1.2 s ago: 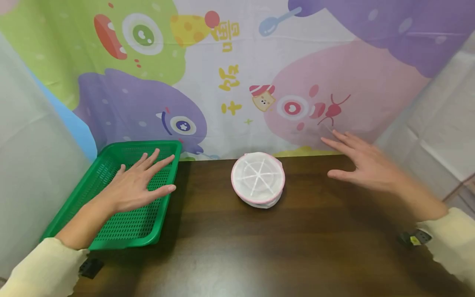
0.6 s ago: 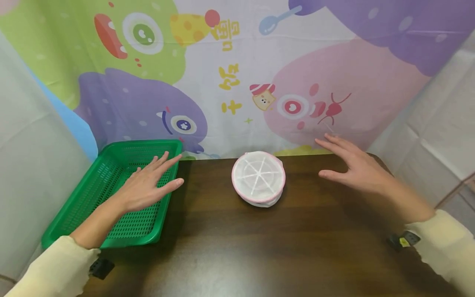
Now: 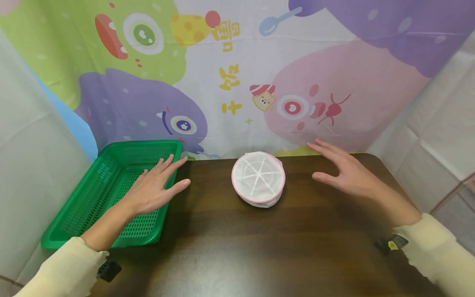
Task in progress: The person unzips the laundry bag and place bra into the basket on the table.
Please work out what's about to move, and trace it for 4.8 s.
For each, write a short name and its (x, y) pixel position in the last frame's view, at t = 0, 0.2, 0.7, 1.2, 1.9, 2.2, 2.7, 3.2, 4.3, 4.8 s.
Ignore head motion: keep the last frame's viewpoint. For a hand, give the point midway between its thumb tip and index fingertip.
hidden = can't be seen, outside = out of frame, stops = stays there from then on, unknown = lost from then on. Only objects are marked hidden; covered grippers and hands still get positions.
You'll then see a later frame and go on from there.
left hand: (189, 168) (190, 167) (198, 170) (201, 172) (208, 171) (210, 170) (219, 165) (221, 163) (226, 163) (229, 168)
right hand: (304, 159) (304, 160) (300, 160) (296, 162) (291, 168) (288, 170) (286, 172) (284, 173) (279, 172) (276, 175)

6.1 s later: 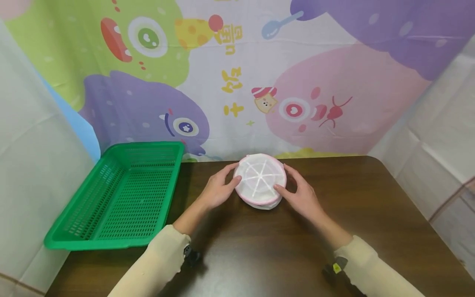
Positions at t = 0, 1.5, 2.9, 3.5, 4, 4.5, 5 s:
white mesh laundry bag with pink trim: (260, 181) (260, 181) (258, 186) (259, 189) stops
left hand: (237, 169) (239, 173) (238, 180) (238, 183) (238, 185) (234, 177) (238, 179)
right hand: (275, 174) (272, 174) (271, 179) stops

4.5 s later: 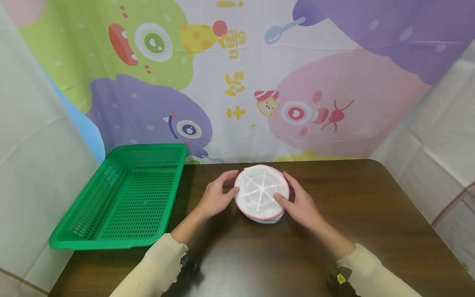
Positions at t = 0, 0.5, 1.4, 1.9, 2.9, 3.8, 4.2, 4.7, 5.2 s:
white mesh laundry bag with pink trim: (262, 193) (262, 195) (261, 200) (262, 205) stops
left hand: (237, 179) (240, 182) (239, 188) (238, 197) (242, 187) (241, 196) (243, 187) (244, 191) (241, 195)

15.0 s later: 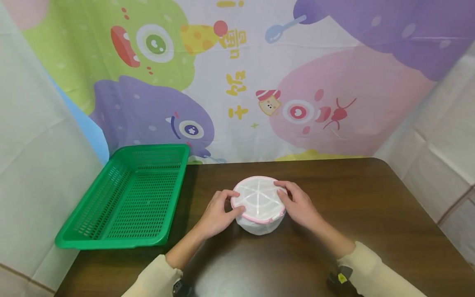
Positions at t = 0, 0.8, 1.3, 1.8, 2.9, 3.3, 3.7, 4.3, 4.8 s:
left hand: (239, 199) (240, 197) (247, 200) (255, 205) (258, 215) (258, 215) (257, 215) (250, 214) (256, 214)
right hand: (272, 185) (279, 187) (284, 196) (280, 206) (275, 213) (275, 211) (275, 210) (273, 210) (270, 215)

